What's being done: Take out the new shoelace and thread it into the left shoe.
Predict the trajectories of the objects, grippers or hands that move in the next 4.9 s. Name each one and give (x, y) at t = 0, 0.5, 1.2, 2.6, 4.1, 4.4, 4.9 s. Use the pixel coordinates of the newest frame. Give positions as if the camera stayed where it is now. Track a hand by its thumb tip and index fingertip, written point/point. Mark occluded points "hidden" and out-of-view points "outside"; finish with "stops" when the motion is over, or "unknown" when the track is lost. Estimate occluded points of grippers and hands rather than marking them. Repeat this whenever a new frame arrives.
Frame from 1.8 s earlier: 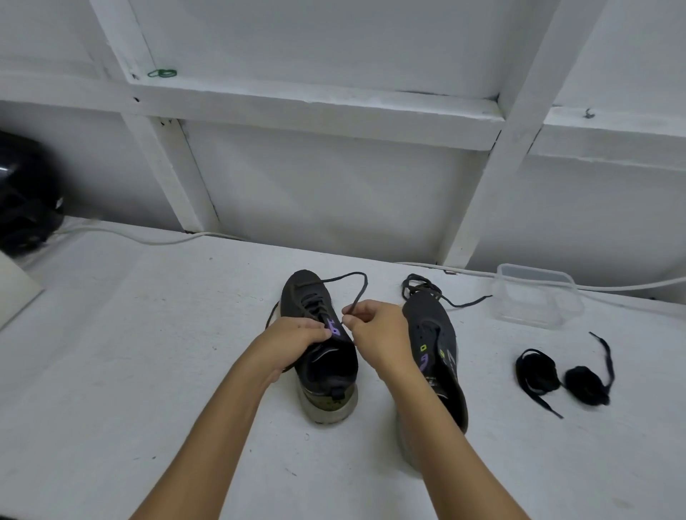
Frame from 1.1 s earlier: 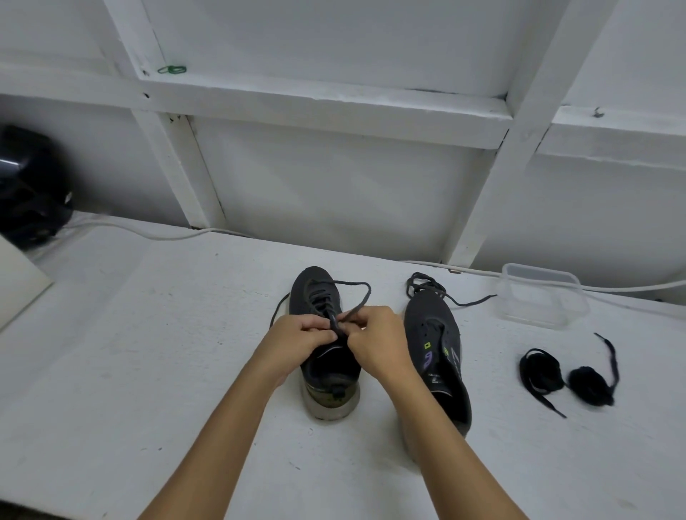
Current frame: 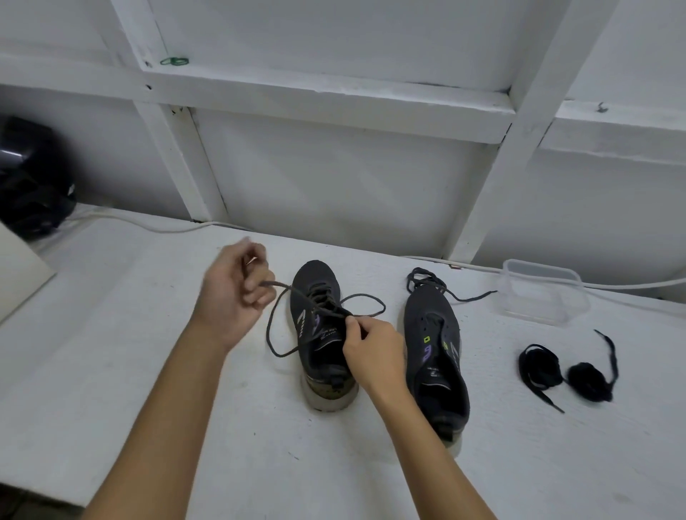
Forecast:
dark gray shoelace: (320, 306) (334, 311) (320, 306) (325, 311) (319, 308) stops
left hand: (258, 244)/(265, 259) (342, 322)/(341, 331) (296, 265)/(296, 276) (313, 327)/(304, 334) (304, 292)/(307, 294) (316, 298)/(316, 293) (295, 294)/(296, 302)
right hand: (354, 318)/(348, 346) (343, 334)/(333, 334) (358, 330)/(345, 339) (356, 306)/(362, 327) (336, 283)/(333, 289) (324, 293)/(323, 297) (339, 288)/(338, 295)

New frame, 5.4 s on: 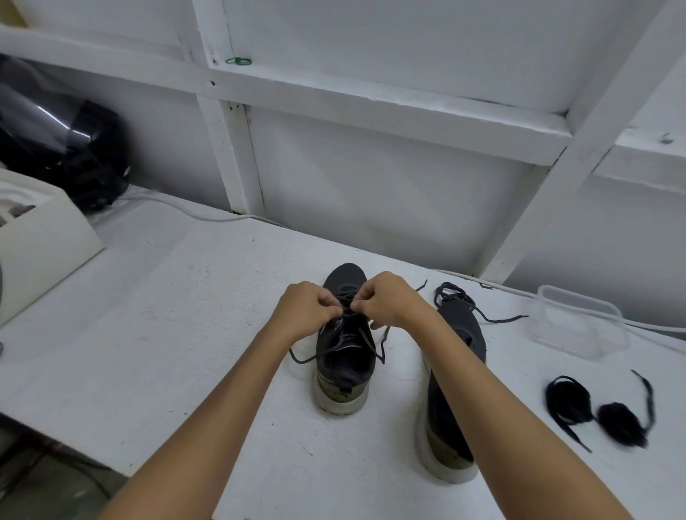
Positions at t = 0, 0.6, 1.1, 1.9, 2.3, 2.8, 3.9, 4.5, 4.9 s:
left hand: (340, 307)/(341, 307) (333, 297)/(333, 301) (327, 298)/(330, 307) (322, 297)/(325, 308) (327, 298)/(332, 309) (335, 303)/(338, 313) (325, 312)/(324, 319) (307, 302)/(308, 318) (343, 335)/(354, 316)
right hand: (354, 302)/(353, 307) (366, 293)/(366, 304) (370, 296)/(366, 309) (370, 305)/(367, 320) (365, 303)/(361, 314) (368, 299)/(365, 313) (375, 318)/(377, 325) (393, 315)/(386, 325) (360, 331)/(353, 319)

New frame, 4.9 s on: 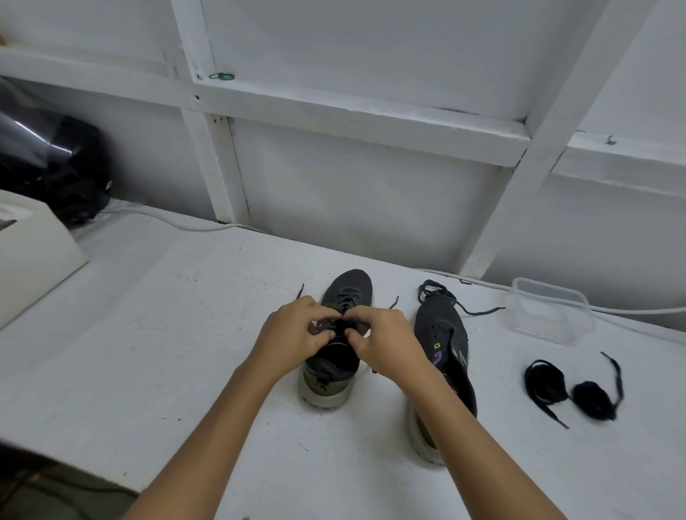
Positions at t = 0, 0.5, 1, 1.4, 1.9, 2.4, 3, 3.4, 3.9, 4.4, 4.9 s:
dark gray shoelace: (345, 305) (344, 307) (345, 310) (345, 309) (345, 309) (342, 311) (348, 309) (345, 304) (349, 290) (360, 284) (361, 286)
left hand: (333, 332)/(343, 313) (323, 313)/(326, 315) (310, 307)/(313, 308) (337, 333)/(334, 326) (339, 327)/(340, 328) (335, 330)/(332, 328) (343, 323)/(345, 316) (335, 233)/(348, 235) (334, 269)/(339, 280) (358, 288)/(358, 284) (346, 294)/(365, 289)
right hand: (349, 327)/(342, 316) (372, 308)/(371, 317) (371, 312)/(370, 321) (350, 334)/(367, 354) (358, 335)/(368, 338) (352, 328)/(349, 333) (402, 282)/(377, 292) (365, 288)/(353, 288) (360, 266)/(353, 280) (361, 257)/(361, 274) (367, 258)/(364, 272)

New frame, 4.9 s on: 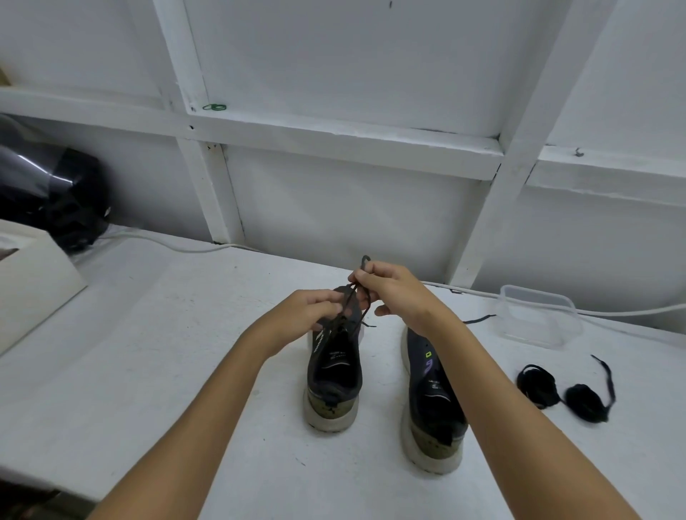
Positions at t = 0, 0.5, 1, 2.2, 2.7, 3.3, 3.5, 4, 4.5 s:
dark gray shoelace: (350, 298) (352, 293) (328, 283) (338, 325) (339, 334) (337, 335) (339, 336) (337, 332) (341, 327)
left hand: (337, 307)/(354, 301) (343, 297)/(355, 292) (292, 260)/(296, 235) (301, 322)/(308, 325) (323, 339)/(332, 326) (316, 338)/(325, 335) (311, 336)/(321, 335) (285, 340)/(302, 328) (316, 315)/(313, 299)
right hand: (354, 271)/(352, 284) (355, 271)/(354, 285) (402, 252)/(397, 263) (384, 320)/(377, 324) (374, 345)/(348, 337) (368, 328)/(361, 334) (377, 337)/(369, 344) (397, 333)/(372, 326) (358, 315)/(358, 300)

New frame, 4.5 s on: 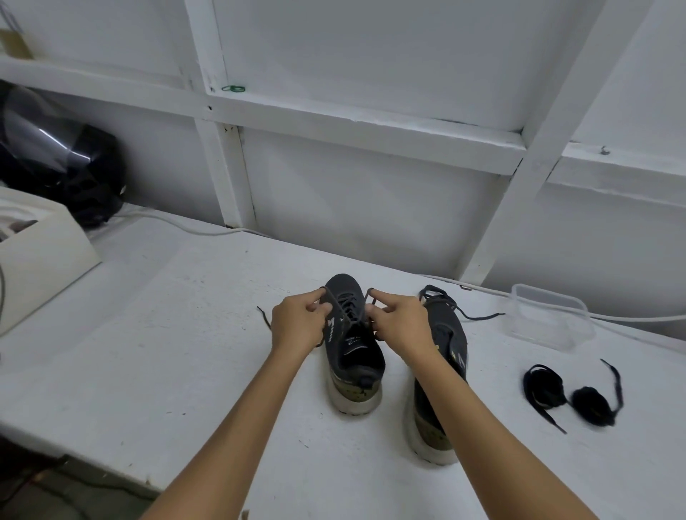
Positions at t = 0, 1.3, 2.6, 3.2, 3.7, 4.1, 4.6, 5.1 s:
left hand: (325, 302)/(323, 286) (348, 313)/(356, 306) (320, 310)/(325, 301) (308, 313)/(318, 307) (307, 311)/(313, 309) (298, 316)/(306, 311) (299, 298)/(298, 308) (312, 305)/(308, 309)
right hand: (367, 304)/(368, 290) (356, 308)/(351, 310) (368, 319)/(366, 326) (373, 328)/(365, 330) (392, 325)/(385, 321) (386, 320)/(382, 330) (388, 300)/(384, 307) (380, 311)/(372, 313)

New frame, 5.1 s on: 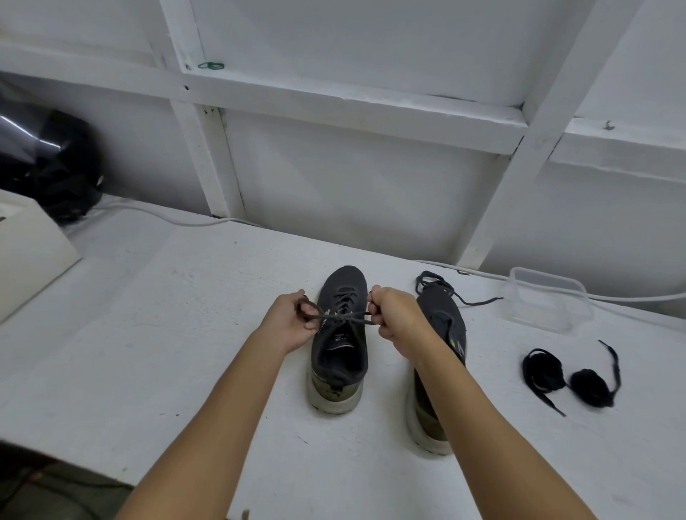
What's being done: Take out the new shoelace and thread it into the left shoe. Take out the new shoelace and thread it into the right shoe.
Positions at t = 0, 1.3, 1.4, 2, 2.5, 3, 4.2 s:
dark gray sneaker: (340, 339) (331, 333) stops
dark gray sneaker: (438, 366) (438, 366) (438, 366) (438, 366) (437, 370) (429, 383) (429, 383)
dark gray shoelace: (435, 283) (435, 283) (435, 283) (435, 283) (435, 283) (435, 283) (451, 266)
left hand: (306, 297)/(302, 302) (319, 311)/(331, 313) (313, 311)/(324, 311) (400, 308)/(408, 306) (434, 339)/(422, 321) (428, 321)/(420, 308) (453, 252)/(452, 264)
right hand: (377, 301)/(369, 304) (348, 320)/(348, 318) (341, 316)/(344, 314) (445, 311)/(439, 320) (456, 344)/(459, 340) (479, 331)/(474, 326) (509, 257)/(502, 239)

